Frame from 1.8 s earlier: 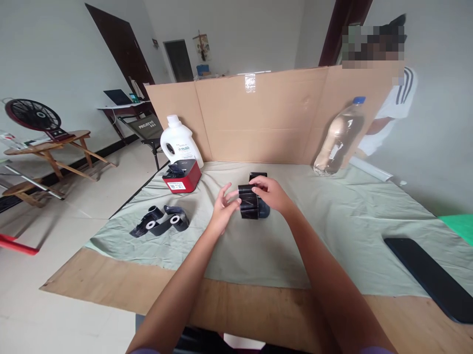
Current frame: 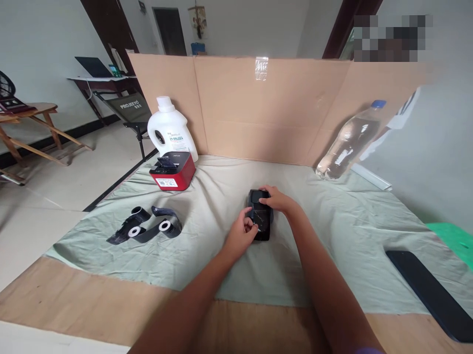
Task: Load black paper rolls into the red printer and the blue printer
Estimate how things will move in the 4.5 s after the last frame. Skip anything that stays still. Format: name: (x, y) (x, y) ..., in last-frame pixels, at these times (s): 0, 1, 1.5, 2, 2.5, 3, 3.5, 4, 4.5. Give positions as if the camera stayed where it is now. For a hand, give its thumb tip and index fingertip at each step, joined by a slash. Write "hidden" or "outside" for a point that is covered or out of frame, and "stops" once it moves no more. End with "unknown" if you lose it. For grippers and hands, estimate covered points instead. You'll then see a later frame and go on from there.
dark blue portable printer: (259, 213) (260, 210) (300, 195) (339, 197) (345, 196) stops
red printer with black lid: (173, 171) (173, 171) (173, 171) (173, 171) (173, 171) (175, 172) (217, 178) (261, 204) (263, 205)
left hand: (259, 226)/(253, 210) (253, 203)/(249, 198) (298, 192)/(292, 185) (340, 192)/(334, 186) (223, 176)/(219, 172) (156, 173)/(160, 173) (201, 184)/(203, 179) (246, 209)/(245, 195) (246, 210)/(244, 195)
right hand: (261, 200)/(258, 191) (278, 206)/(269, 201) (331, 193)/(313, 202) (373, 191)/(351, 197) (365, 188)/(362, 178) (187, 188)/(195, 170) (217, 197)/(230, 171) (265, 223)/(280, 198) (265, 225)/(282, 200)

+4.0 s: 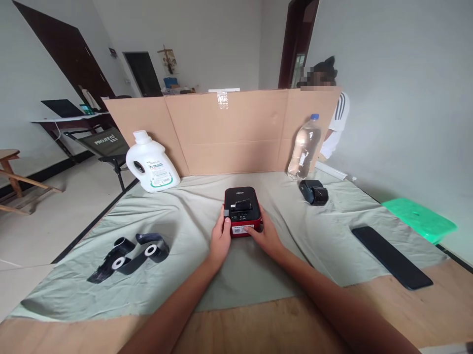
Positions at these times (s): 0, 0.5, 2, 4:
left hand: (227, 216)/(225, 204) (227, 218)/(224, 205) (223, 215)/(228, 215) (226, 219)/(225, 206)

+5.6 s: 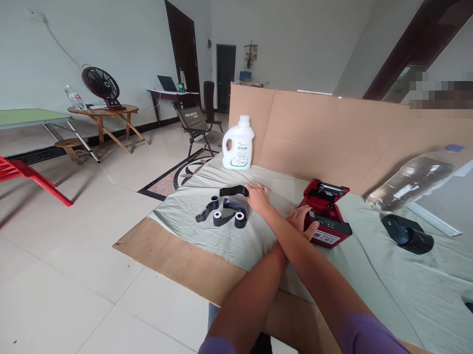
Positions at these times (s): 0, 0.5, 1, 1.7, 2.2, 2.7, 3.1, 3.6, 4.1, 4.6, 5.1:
black paper roll: (245, 191) (246, 189) (247, 189) (246, 189) (246, 190) (246, 190) (233, 190) (246, 191) stops
black paper roll: (214, 202) (214, 202) (214, 202) (214, 202) (214, 202) (214, 202) (214, 202) (211, 202) (289, 191) (323, 214) (333, 212)
right hand: (253, 197)/(244, 186) (248, 204)/(237, 204) (255, 200)/(246, 192) (243, 194)/(247, 186) (264, 201)/(268, 184) (268, 221)/(265, 221) (240, 188)/(239, 181) (214, 206)/(215, 201) (294, 188)/(285, 182) (323, 214)/(316, 212) (351, 196)/(345, 190)

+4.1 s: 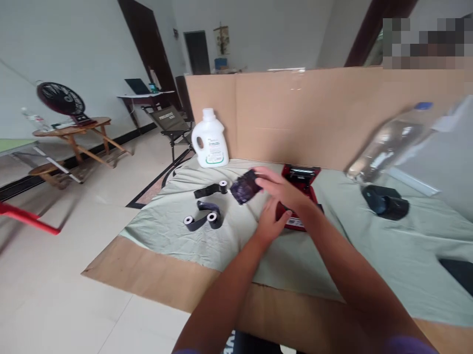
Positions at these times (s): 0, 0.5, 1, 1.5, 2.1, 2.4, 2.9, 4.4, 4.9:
red printer with black lid: (300, 204) (301, 206) (301, 204) (302, 205) (301, 205) (300, 206) (297, 204) (275, 192) (210, 167)
black paper roll: (222, 187) (222, 187) (222, 187) (222, 187) (222, 187) (222, 187) (214, 190) (206, 197) (206, 197)
black paper roll: (249, 183) (296, 198) (303, 195) hidden hidden hidden hidden hidden hidden
right hand: (255, 179)/(248, 173) (298, 197)/(292, 196) (321, 175)/(317, 170) (321, 202)/(322, 187) (319, 202)/(317, 188) (318, 200)/(317, 187) (322, 201)/(317, 192) (277, 207)/(287, 183) (210, 179)/(222, 160)

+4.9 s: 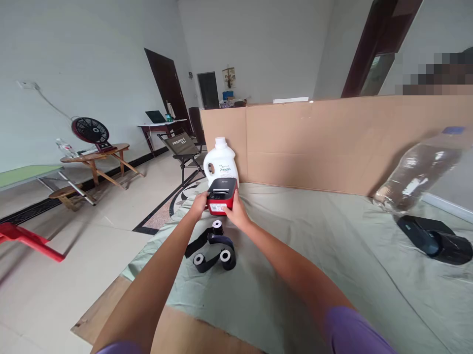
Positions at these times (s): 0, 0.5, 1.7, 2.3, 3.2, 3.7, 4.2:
dark blue portable printer: (433, 239) (433, 239) (323, 237) (324, 245) (320, 244) (321, 244) (322, 238)
left hand: (210, 194)/(214, 195) (223, 198)/(222, 186) (328, 318)/(329, 285) (299, 245)/(300, 241) (305, 235)/(302, 237) (316, 224)/(307, 218) (320, 219)/(314, 219)
right hand: (221, 208)/(234, 187) (256, 227)/(259, 207) (316, 245)/(330, 215) (341, 233)/(339, 220) (338, 243)/(335, 223) stops

